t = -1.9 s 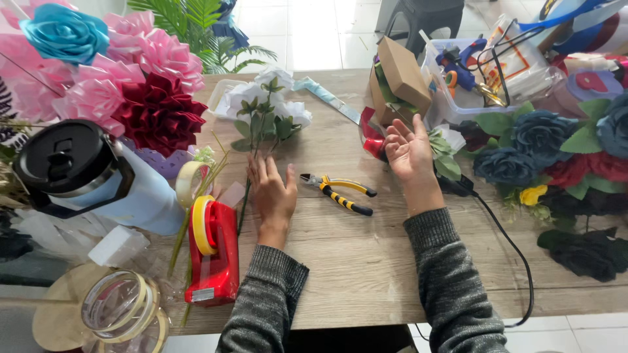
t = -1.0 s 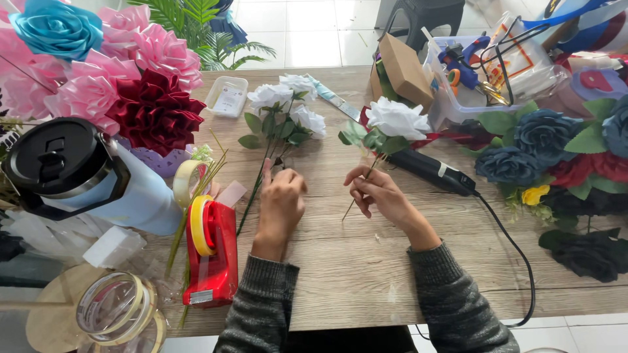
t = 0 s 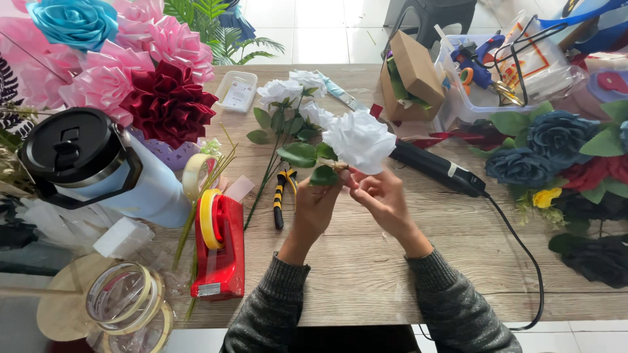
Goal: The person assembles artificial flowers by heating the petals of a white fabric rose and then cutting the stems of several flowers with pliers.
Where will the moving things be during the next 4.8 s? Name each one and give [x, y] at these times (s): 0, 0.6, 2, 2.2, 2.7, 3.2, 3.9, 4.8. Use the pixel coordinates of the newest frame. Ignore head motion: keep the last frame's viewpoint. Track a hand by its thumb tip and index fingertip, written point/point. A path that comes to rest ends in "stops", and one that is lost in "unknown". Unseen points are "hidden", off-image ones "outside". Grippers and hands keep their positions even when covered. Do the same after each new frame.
single white fabric rose: [355, 145] [371, 148] [355, 158] [357, 179] [331, 166] [348, 148] [332, 124] [329, 134]
black and red heat gun: [432, 167] [432, 167] [432, 167] [432, 167] [432, 167] [432, 167] [427, 163] [458, 153]
left hand: [350, 174]/[355, 169] [349, 173]/[356, 182] [345, 170]/[352, 162] [339, 167]/[341, 157] [331, 173]/[333, 166] [327, 164]/[330, 160] [326, 167]/[325, 155] [327, 170]/[329, 162]
right hand: [351, 191]/[356, 195] [364, 173]/[364, 173] [394, 163]/[394, 150] [388, 163]/[393, 157] [377, 185]/[363, 168] [370, 175]/[367, 166] [432, 184]/[471, 169] [479, 151]/[557, 140]

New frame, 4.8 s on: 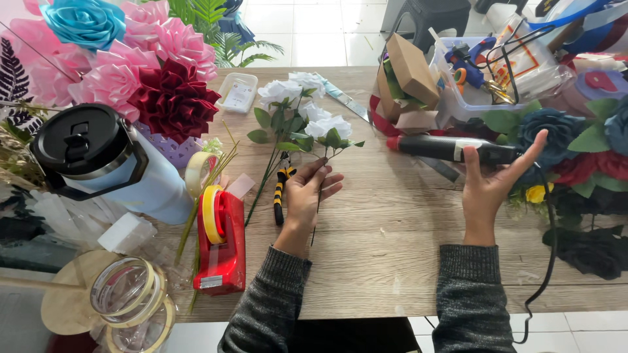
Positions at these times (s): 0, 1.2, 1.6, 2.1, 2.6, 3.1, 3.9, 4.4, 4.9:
single white fabric rose: [328, 133] [323, 136] [326, 137] [332, 140] [339, 140] [345, 143] [341, 139] [334, 136] [330, 131]
black and red heat gun: [451, 149] [433, 155] [425, 152] [430, 148] [437, 145] [440, 144] [442, 147] [446, 152] [448, 151]
left hand: [326, 168]/[327, 161] [321, 168]/[321, 163] [327, 170]/[328, 166] [331, 173]/[333, 167] [336, 175]/[338, 169] [338, 177]/[341, 171] [335, 176]/[338, 169] [328, 173]/[330, 164] [329, 165]/[328, 159]
right hand: [471, 147]/[545, 135] [478, 153]/[490, 150] [469, 152]/[483, 149] [476, 149]/[489, 149] [485, 148]/[498, 148] [489, 149]/[503, 148] [494, 151]/[510, 151] [497, 154]/[515, 153] [504, 157]/[522, 155]

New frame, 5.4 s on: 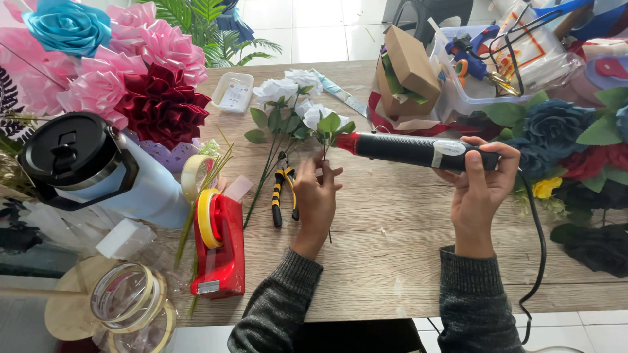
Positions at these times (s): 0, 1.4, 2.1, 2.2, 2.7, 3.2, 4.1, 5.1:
single white fabric rose: [326, 124] [334, 128] [335, 129] [338, 131] [340, 132] [350, 124] [365, 132] [364, 136]
black and red heat gun: [415, 151] [430, 149] [432, 152] [434, 148] [443, 142] [413, 151] [420, 151] [420, 151]
left hand: [328, 164]/[326, 153] [333, 169]/[333, 161] [329, 170]/[330, 161] [334, 172]/[336, 162] [331, 170]/[332, 161] [324, 164]/[326, 148] [333, 168]/[340, 154] [327, 169]/[334, 156]
right hand: [471, 153]/[487, 152] [483, 154]/[500, 152] [483, 154]/[498, 154] [485, 154]/[500, 154] [511, 147]/[502, 146] [448, 151]/[451, 143] [389, 173]/[388, 162] [410, 161]/[424, 159]

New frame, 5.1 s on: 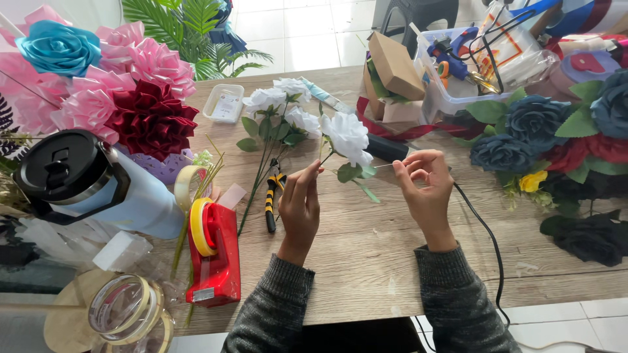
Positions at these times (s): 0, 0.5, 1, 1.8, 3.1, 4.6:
single white fabric rose: [346, 140] [354, 148] [359, 150] [344, 142] [344, 138] [346, 183]
right hand: [394, 162]/[407, 160] [423, 158]/[408, 160] [386, 180]/[380, 172] [398, 162]/[392, 177] [411, 161]/[403, 185] [398, 162]/[401, 160]

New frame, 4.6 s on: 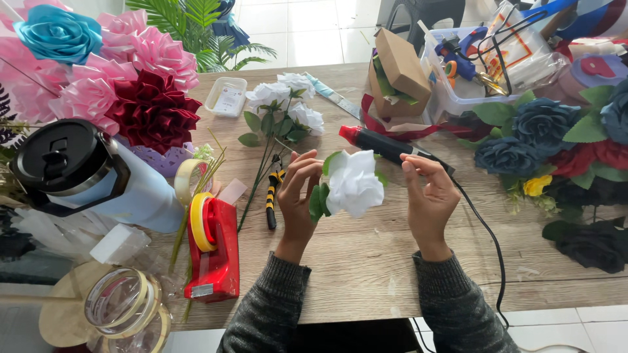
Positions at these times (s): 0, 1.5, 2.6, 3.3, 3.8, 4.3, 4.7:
single white fabric rose: [350, 182] [353, 201] [348, 187] [376, 183] [362, 175] [332, 156] [330, 150]
left hand: [321, 170]/[327, 167] [336, 182]/[330, 157] [337, 174]/[342, 162] [342, 178]/[340, 174] [328, 178]/[334, 170] [297, 164]/[304, 158] [298, 162]/[307, 159]
right hand: [404, 162]/[407, 160] [361, 211]/[350, 189] [340, 205]/[349, 178] [369, 193]/[390, 180] [355, 203]/[373, 170] [417, 166]/[457, 179] [434, 139]/[458, 149]

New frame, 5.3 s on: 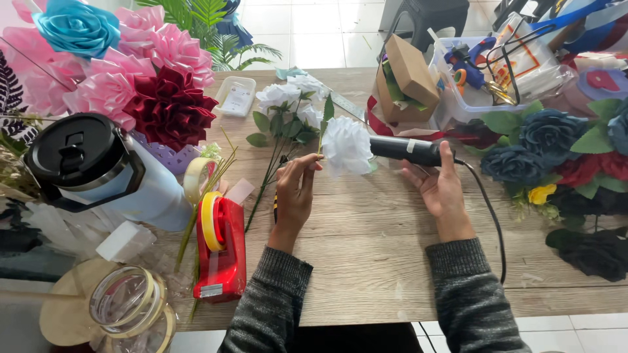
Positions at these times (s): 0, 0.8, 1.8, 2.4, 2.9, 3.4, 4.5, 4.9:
single white fabric rose: [344, 147] [340, 139] [340, 140] [340, 142] [340, 149] [340, 166] [349, 174] [349, 171]
black and red heat gun: [399, 149] [438, 160] [432, 160] [430, 161] [435, 160] [432, 161] [439, 161] [438, 161]
right hand: [447, 142]/[435, 155] [511, 155]/[475, 149] [499, 161]/[469, 148] [498, 160]/[466, 148] [501, 160]/[469, 147] [503, 161]/[470, 148] [515, 161]/[480, 150] [513, 159]/[477, 150]

